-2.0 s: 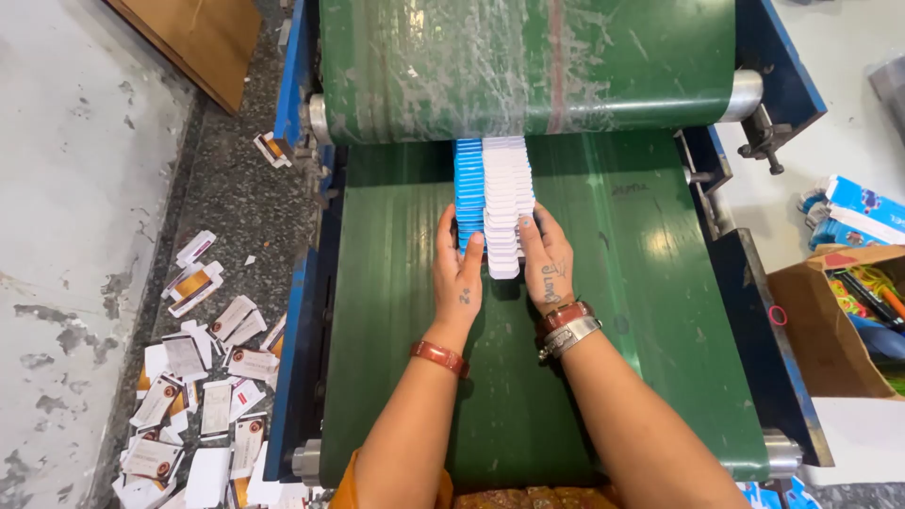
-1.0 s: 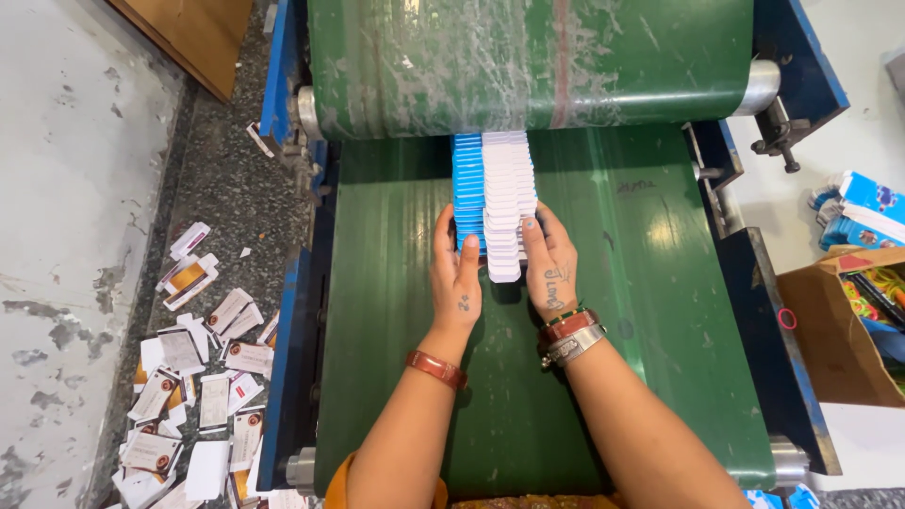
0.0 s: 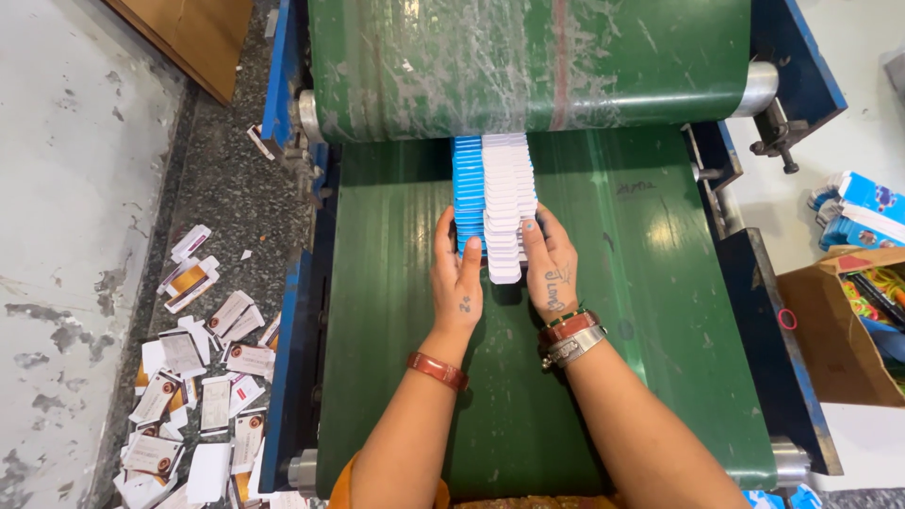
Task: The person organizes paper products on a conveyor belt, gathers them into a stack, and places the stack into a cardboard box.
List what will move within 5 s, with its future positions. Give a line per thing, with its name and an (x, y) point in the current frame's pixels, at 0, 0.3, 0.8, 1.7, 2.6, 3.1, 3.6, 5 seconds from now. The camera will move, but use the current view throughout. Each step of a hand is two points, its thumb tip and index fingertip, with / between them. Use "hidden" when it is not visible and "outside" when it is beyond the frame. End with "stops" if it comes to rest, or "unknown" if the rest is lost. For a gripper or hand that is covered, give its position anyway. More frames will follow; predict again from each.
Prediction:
left hand: (475, 240)/(454, 209) (475, 242)/(453, 211) (498, 301)/(475, 258) (499, 477)/(506, 424) unknown

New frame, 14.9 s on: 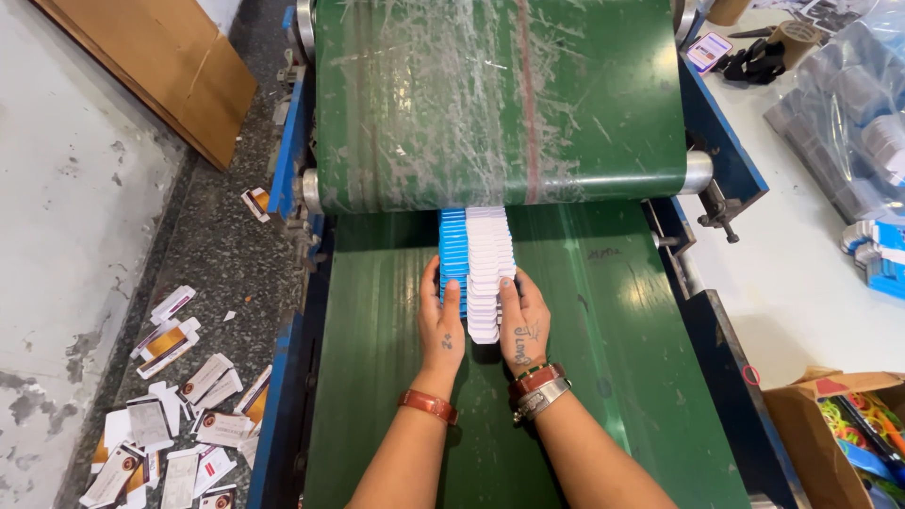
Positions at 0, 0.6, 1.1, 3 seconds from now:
open cardboard box of rubber bands and pens: (853, 438) (853, 438) (853, 438) (874, 386)
left hand: (454, 282)/(439, 259) (454, 282)/(440, 259) (456, 282)/(442, 260) (439, 269)/(445, 261)
right hand: (506, 280)/(503, 267) (507, 280)/(503, 267) (507, 280)/(505, 267) (801, 444)/(838, 419)

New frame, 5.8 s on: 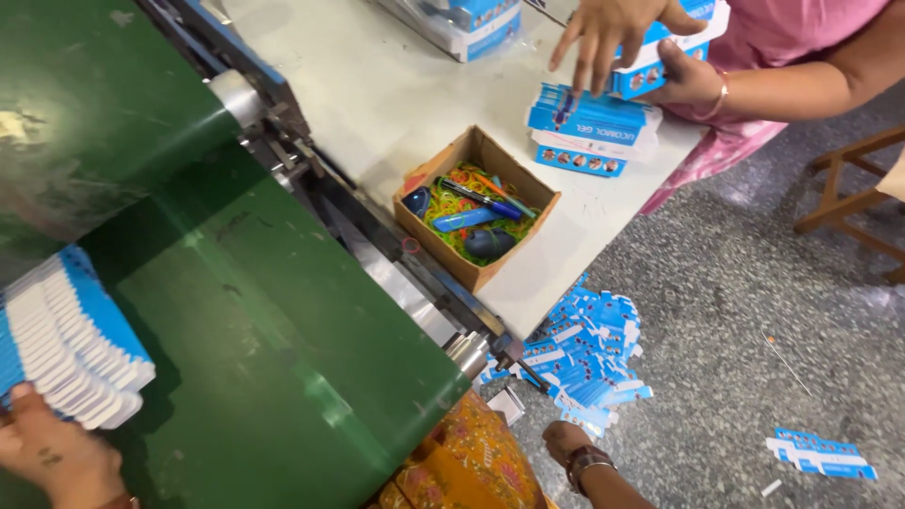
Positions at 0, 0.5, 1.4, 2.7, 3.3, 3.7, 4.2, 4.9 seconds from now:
stack of blue and white flat cartons: (65, 339) (76, 341) (62, 334) (46, 344) (46, 346) (45, 346) (45, 348) (53, 350)
left hand: (9, 383)/outside (41, 389)/(8, 378) (36, 374)/(8, 354) (45, 376)/outside (36, 380)/outside (42, 378)/outside (35, 382)/outside (31, 385)/outside
right hand: (549, 441)/(545, 435) (537, 454)/(553, 415) (132, 362)/(165, 303) (66, 351)/(98, 302) (66, 354)/(102, 302) (61, 355)/(93, 305) (71, 353)/(92, 306) (79, 348)/(105, 303)

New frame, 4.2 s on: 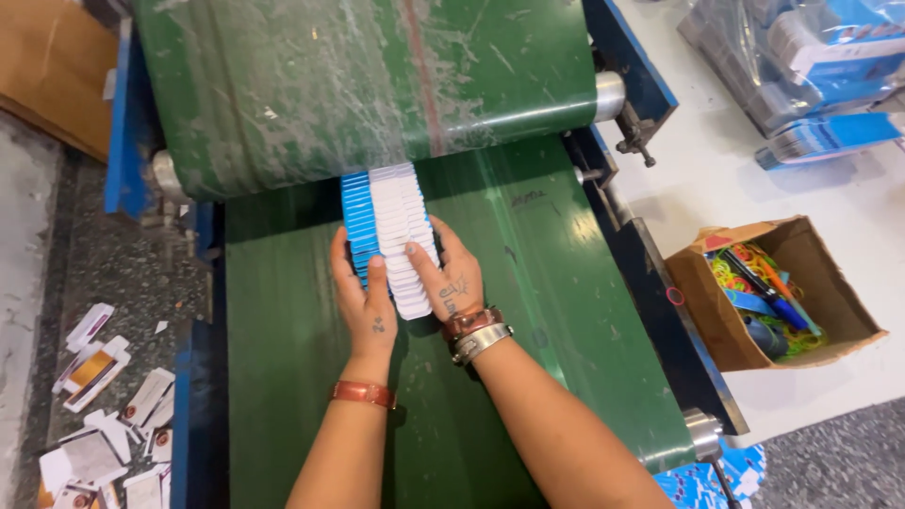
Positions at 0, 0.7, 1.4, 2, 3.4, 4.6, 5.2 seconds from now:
stack of blue and white flat cartons: (389, 235) (392, 239) (393, 240) (394, 240) (395, 235) (397, 252) (394, 256)
left hand: (378, 256)/(345, 231) (379, 258)/(348, 230) (381, 258)/(350, 232) (384, 258)/(352, 231) (369, 250)/(357, 230) (381, 265)/(352, 243) (375, 277)/(354, 251)
right hand: (410, 247)/(424, 218) (413, 246)/(427, 219) (415, 246)/(428, 220) (416, 246)/(429, 221) (429, 244)/(433, 225) (431, 252)/(435, 229) (430, 290)/(438, 255)

